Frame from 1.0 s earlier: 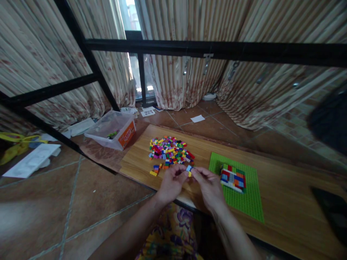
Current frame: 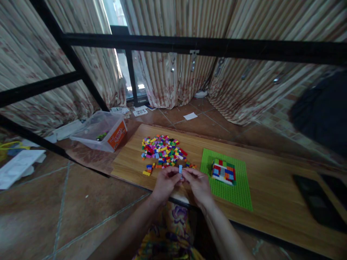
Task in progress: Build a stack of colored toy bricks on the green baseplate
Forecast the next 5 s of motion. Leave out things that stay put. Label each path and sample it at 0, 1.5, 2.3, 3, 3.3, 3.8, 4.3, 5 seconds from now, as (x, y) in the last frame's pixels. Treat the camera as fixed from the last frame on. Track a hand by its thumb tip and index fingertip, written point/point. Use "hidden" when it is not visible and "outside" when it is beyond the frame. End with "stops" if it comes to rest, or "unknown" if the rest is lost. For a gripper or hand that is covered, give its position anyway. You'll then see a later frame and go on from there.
left hand: (185, 174)/(183, 173) (172, 174)/(174, 171) (207, 181)/(214, 172) (209, 184)/(215, 172) (209, 185)/(216, 172) (208, 186)/(216, 171) (210, 182)/(219, 172) (199, 187)/(211, 172)
right hand: (182, 171)/(180, 170) (207, 175)/(205, 174) (219, 170)/(219, 170) (221, 173)/(219, 171) (221, 173)/(218, 171) (228, 176)/(223, 171) (236, 188)/(230, 184) (228, 207)/(221, 202)

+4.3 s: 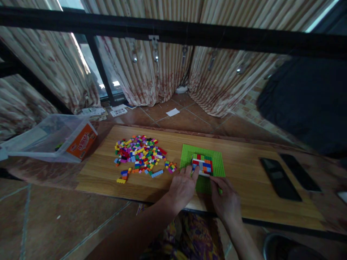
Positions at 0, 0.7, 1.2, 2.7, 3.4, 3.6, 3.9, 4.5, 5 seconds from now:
long light blue brick: (157, 173) (157, 173) (157, 173) (201, 179) (199, 171) stops
left hand: (190, 179)/(198, 168) (179, 186)/(190, 169) (144, 192)/(151, 183) (196, 180)/(198, 180) (194, 172)/(196, 170) (191, 171)/(193, 162) (197, 167)/(193, 161) stops
right hand: (213, 181)/(208, 178) (208, 202)/(201, 197) (177, 192)/(171, 188) (209, 182)/(204, 180) (206, 171)/(204, 171) (206, 170)/(205, 170) (206, 170)/(206, 170) (213, 167)/(211, 164) (206, 167)/(210, 163)

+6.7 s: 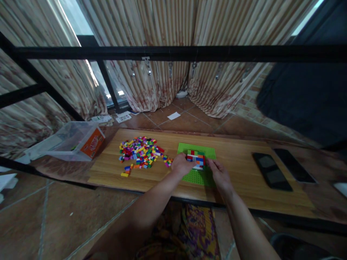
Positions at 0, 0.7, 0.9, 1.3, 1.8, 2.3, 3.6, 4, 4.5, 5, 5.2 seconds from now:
small green brick: hidden hidden hidden hidden hidden (170, 179) (201, 166) stops
left hand: (197, 163)/(190, 162) (193, 163)/(188, 160) (171, 179)/(173, 176) (124, 183)/(126, 176) (129, 176)/(130, 166) (151, 178)/(152, 170) (195, 177)/(198, 167) stops
right hand: (209, 160)/(205, 160) (217, 161)/(214, 163) (213, 165)/(212, 166) (161, 176)/(160, 174) (151, 169)/(151, 170) (170, 181)/(170, 182) (205, 165)/(202, 166) stops

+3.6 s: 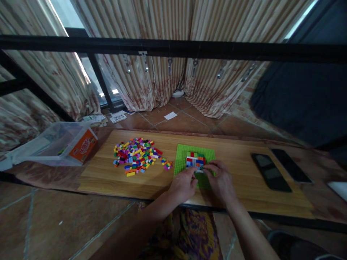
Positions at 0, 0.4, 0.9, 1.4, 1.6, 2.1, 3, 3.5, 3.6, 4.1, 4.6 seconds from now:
left hand: (195, 181)/(198, 170) (196, 181)/(200, 170) (196, 181)/(200, 169) (196, 181)/(200, 169) (196, 181)/(200, 170) (197, 182)/(201, 169) (197, 178)/(202, 170) (165, 184)/(170, 174) (150, 181)/(153, 174) (116, 166)/(118, 161) (118, 167)/(120, 162)
right hand: (205, 168)/(203, 168) (206, 167)/(201, 170) (205, 167)/(202, 168) (205, 166)/(202, 167) (205, 167)/(202, 168) (205, 167)/(202, 168) (204, 166)/(203, 166) (215, 175)/(214, 175) (214, 177)/(212, 176) (174, 180)/(172, 177) (165, 170)/(165, 163)

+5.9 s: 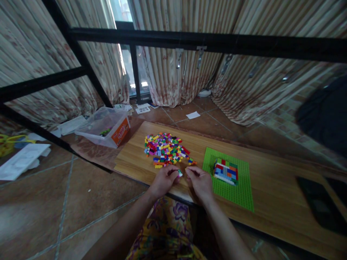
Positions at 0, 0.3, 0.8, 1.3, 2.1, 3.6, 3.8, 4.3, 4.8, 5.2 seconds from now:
left hand: (181, 173)/(181, 174) (180, 172)/(180, 170) (184, 176)/(181, 171) (179, 174)/(176, 171) (178, 175)/(176, 174) (158, 172)/(162, 163) (159, 171)/(161, 161) (163, 162)/(163, 158) (168, 160)/(171, 156) (181, 164)/(183, 160)
right hand: (185, 169)/(184, 169) (184, 167)/(182, 164) (183, 172)/(180, 177) (187, 169)/(185, 172) (178, 175)/(176, 175) (175, 167)/(171, 166) (176, 169)/(172, 167) (179, 168)/(175, 166) (180, 158)/(176, 159) (184, 161)/(181, 161)

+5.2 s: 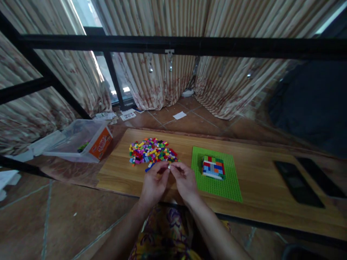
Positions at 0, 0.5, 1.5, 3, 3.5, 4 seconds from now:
small white brick: (169, 167) (205, 176) hidden hidden hidden hidden
left hand: (168, 170)/(170, 165) (205, 178)/(207, 179) (222, 175)/(222, 177) (178, 177)/(182, 175) (176, 170)/(176, 168) (171, 170)/(173, 169)
right hand: (171, 166)/(168, 167) (207, 180)/(205, 177) (236, 181)/(232, 178) (234, 177)/(231, 173) (230, 182)/(228, 177) (230, 183)/(227, 179)

